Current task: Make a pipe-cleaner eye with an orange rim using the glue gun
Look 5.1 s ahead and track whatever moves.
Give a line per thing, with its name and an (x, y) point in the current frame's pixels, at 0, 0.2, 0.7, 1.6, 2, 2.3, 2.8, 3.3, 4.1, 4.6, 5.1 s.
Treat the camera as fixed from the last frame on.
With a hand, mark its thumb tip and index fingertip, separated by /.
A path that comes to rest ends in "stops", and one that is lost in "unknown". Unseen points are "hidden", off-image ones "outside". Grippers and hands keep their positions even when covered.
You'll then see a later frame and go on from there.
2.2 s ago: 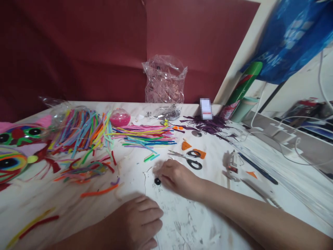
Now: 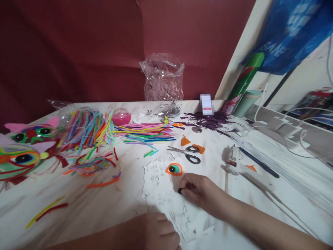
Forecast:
black round plastic eye: (180, 191) (166, 186) (162, 186) (164, 183) (164, 183) (164, 183) (164, 183) (164, 183) (164, 183) (162, 180) (152, 169)
white hot glue gun: (243, 171) (243, 171) (243, 171) (243, 171) (243, 171) (243, 171) (243, 171) (243, 171) (243, 171) (242, 169) (233, 168)
left hand: outside (178, 247)/outside (175, 243)/(163, 249) (160, 216)/(148, 239) (151, 181)/(143, 195) (155, 188)/(150, 200) (157, 189)/(160, 191) (154, 191)/(158, 192) (156, 183)/(158, 185) (158, 180)/(163, 182) (154, 171)/(153, 166)
right hand: (186, 190)/(184, 193) (174, 187)/(170, 190) (169, 186)/(162, 189) (183, 152)/(185, 158) (184, 150)/(186, 157) (186, 148)/(186, 154) (182, 172)/(177, 172) (181, 168)/(175, 169) (239, 145)/(236, 147) (246, 173)/(246, 174) unknown

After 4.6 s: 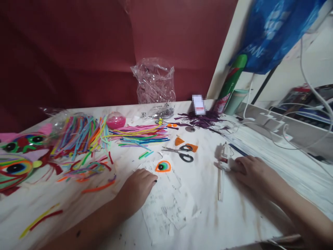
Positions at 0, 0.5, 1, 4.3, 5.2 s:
black round plastic eye: (156, 181) (146, 171) (140, 167) hidden hidden
white hot glue gun: (232, 165) (222, 164) (209, 163) (188, 169) (174, 168)
left hand: (152, 181)/(157, 182) (148, 172)/(147, 167) (141, 167)/(142, 167) (146, 200)/(154, 197) (157, 205)/(153, 203)

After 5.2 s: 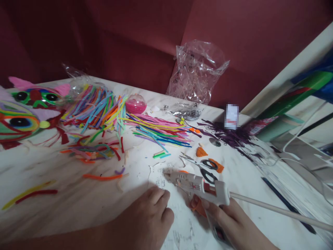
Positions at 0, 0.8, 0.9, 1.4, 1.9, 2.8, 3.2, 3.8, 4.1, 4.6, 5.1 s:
white hot glue gun: (204, 190) (210, 185) (208, 190) (204, 193) (205, 193) (210, 192) (207, 193) stops
right hand: (202, 196)/(198, 209) (209, 190)/(205, 208) (206, 194)/(204, 211) (202, 199)/(205, 212) (203, 200)/(208, 213) (207, 199)/(209, 211) (204, 201)/(203, 210) (205, 202)/(207, 213) (205, 203)/(206, 214) stops

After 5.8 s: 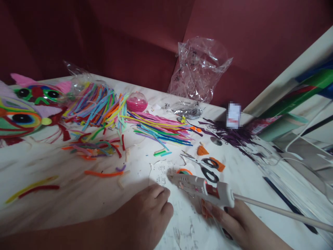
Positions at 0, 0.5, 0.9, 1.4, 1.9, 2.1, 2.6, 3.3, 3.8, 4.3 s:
black round plastic eye: hidden hidden (163, 175) (168, 172) (172, 175) (171, 176) (171, 177) (169, 178) (168, 177) (164, 175)
white hot glue gun: (208, 192) (210, 191) (247, 183) (250, 192) (264, 196) (263, 195) (266, 194) (263, 191) (257, 190) (269, 185)
left hand: (164, 217)/(162, 215) (163, 214)/(162, 215) (158, 177)/(161, 179) (162, 173)/(164, 175) (165, 175)/(166, 181) (166, 176)/(167, 183) (164, 181)/(169, 183) (159, 180)/(169, 181) (158, 181)/(165, 185) (158, 171)/(162, 174)
right hand: (207, 202)/(206, 210) (208, 200)/(209, 211) (237, 182)/(221, 198) (242, 191)/(222, 202) (255, 197)/(227, 204) (254, 195)/(225, 200) (257, 194)/(230, 199) (255, 189)/(228, 190) (249, 187)/(227, 189) (258, 191)/(259, 195)

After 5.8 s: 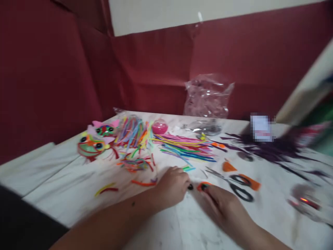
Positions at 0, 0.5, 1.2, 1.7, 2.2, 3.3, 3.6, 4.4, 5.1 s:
short green pipe cleaner: (186, 168) (186, 168) (186, 168) hidden hidden (189, 187) (187, 185) (198, 176) (193, 188)
short light blue pipe cleaner: (190, 169) (190, 169) (190, 169) (190, 169) (188, 179) (199, 195) (183, 201) (179, 190) (171, 181)
left hand: (187, 184)/(186, 190) (201, 195)/(192, 204) (175, 164)/(175, 169) (185, 164)/(186, 166) (185, 184)/(184, 180) (186, 189)/(188, 184) (183, 185)/(186, 180) (175, 186)/(177, 191) (167, 180)/(171, 182)
right hand: (201, 192)/(204, 201) (194, 213)/(197, 223) (192, 212)/(197, 220) (193, 214)/(196, 218) (199, 200)/(201, 205) (189, 196)/(194, 200) (186, 202)/(187, 199) (204, 176)/(207, 186) (199, 190)/(206, 195)

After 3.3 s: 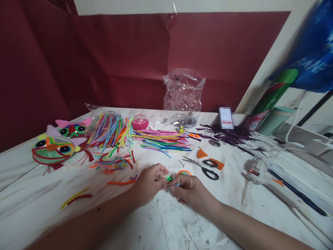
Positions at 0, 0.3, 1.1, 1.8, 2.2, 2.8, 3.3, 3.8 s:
short green pipe cleaner: (169, 179) (167, 177) (176, 168) (173, 179) (178, 169) (179, 172) (170, 180) (170, 181)
short light blue pipe cleaner: (177, 185) (163, 193) (160, 184) (152, 176) (146, 177) hidden hidden hidden
left hand: (165, 181)/(167, 177) (163, 178)/(165, 173) (156, 181)/(158, 185) (147, 176)/(152, 177) (168, 201)/(171, 206) (139, 167)/(142, 169) (173, 179)/(169, 192) (171, 181)/(166, 191)
right hand: (167, 188)/(172, 191) (164, 195)/(166, 191) (180, 167)/(184, 175) (178, 180)/(183, 183) (183, 167)/(186, 174) (186, 172)/(189, 178) (178, 193)/(177, 202) (179, 192)/(171, 190)

